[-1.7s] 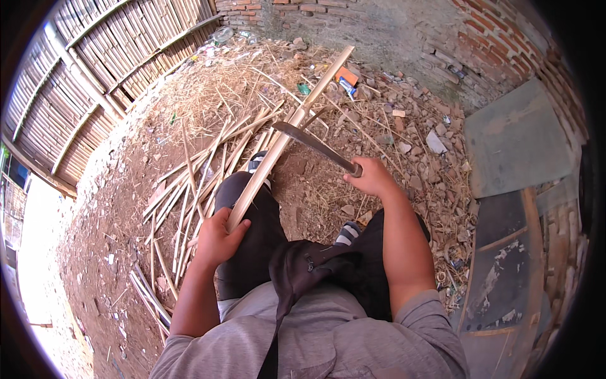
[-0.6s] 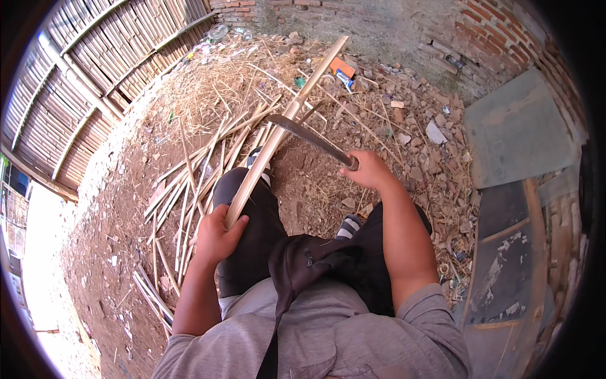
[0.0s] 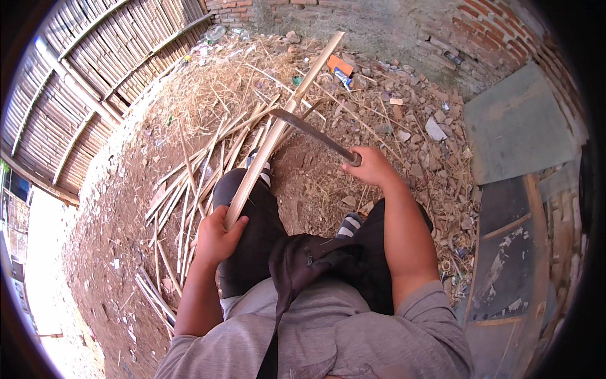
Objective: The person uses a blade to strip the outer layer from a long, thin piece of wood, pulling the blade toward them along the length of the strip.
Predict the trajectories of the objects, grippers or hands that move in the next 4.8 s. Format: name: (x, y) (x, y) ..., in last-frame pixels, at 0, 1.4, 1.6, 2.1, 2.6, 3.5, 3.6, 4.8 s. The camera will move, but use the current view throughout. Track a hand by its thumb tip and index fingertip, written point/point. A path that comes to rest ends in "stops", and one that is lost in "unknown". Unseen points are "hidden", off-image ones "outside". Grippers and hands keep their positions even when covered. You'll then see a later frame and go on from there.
dark-bladed machete: (319, 135) (321, 130) (310, 139) (315, 134) (334, 121) (313, 138) (314, 138) (316, 133)
right hand: (345, 168)/(351, 160) (346, 163)/(353, 155) (339, 168)/(347, 161) (342, 167)/(347, 156) (355, 159)/(363, 150) (342, 169)/(347, 160) stops

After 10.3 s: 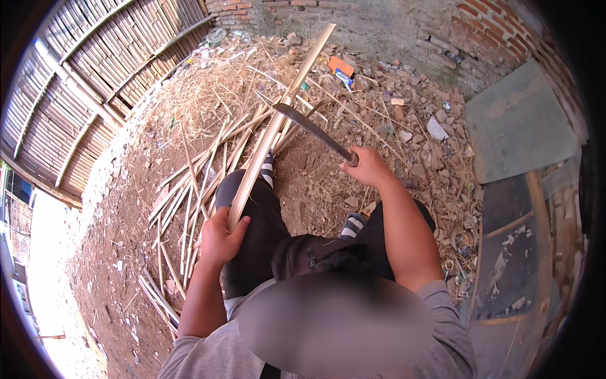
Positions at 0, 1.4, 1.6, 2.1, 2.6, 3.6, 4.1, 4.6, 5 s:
dark-bladed machete: (317, 132) (315, 132) (313, 132) (313, 133) (311, 134) (309, 144) (302, 153) (306, 146) (304, 148)
right hand: (342, 167)/(351, 158) (340, 168)/(348, 161) (339, 170)/(346, 160) (337, 171)/(344, 160) (335, 171)/(342, 158) (336, 173)/(344, 164) (328, 177)/(337, 168) stops

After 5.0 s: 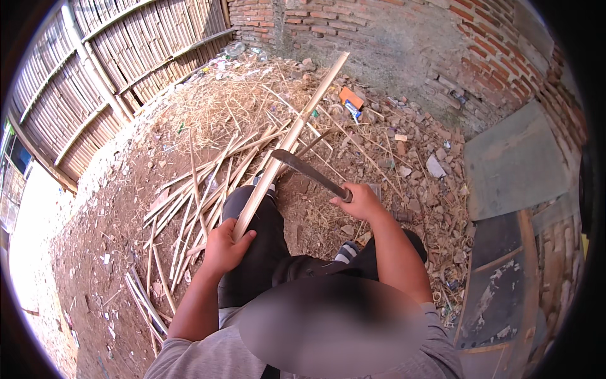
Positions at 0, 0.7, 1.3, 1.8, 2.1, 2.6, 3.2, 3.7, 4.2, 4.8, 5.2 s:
long pale bamboo strip: (287, 142) (288, 142) (287, 143) (286, 142) (286, 142) (283, 144) (283, 144) (280, 138) stops

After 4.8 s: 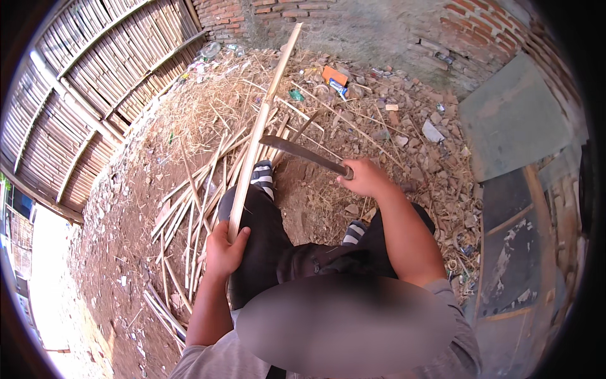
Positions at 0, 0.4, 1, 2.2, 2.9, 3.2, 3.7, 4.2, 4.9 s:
long pale bamboo strip: (259, 129) (259, 128) (271, 129) (270, 133) (269, 132) (263, 132) (265, 132) (275, 134) (275, 135)
dark-bladed machete: (308, 154) (307, 162) (313, 149) (312, 156) (317, 150) (312, 152) (310, 153) (299, 168) (310, 152)

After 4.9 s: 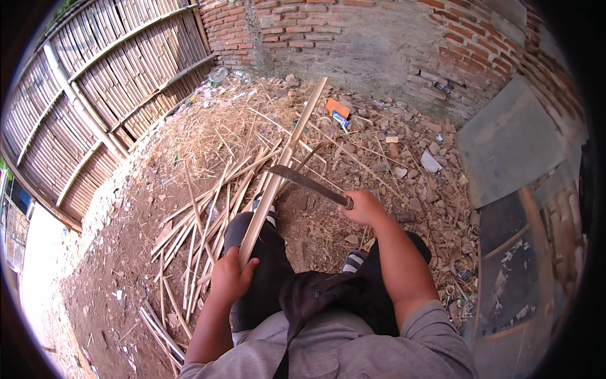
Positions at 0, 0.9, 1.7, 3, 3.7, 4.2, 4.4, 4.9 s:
dark-bladed machete: (312, 185) (318, 178) (311, 186) (309, 187) (307, 187) (314, 186) (304, 195) (309, 189)

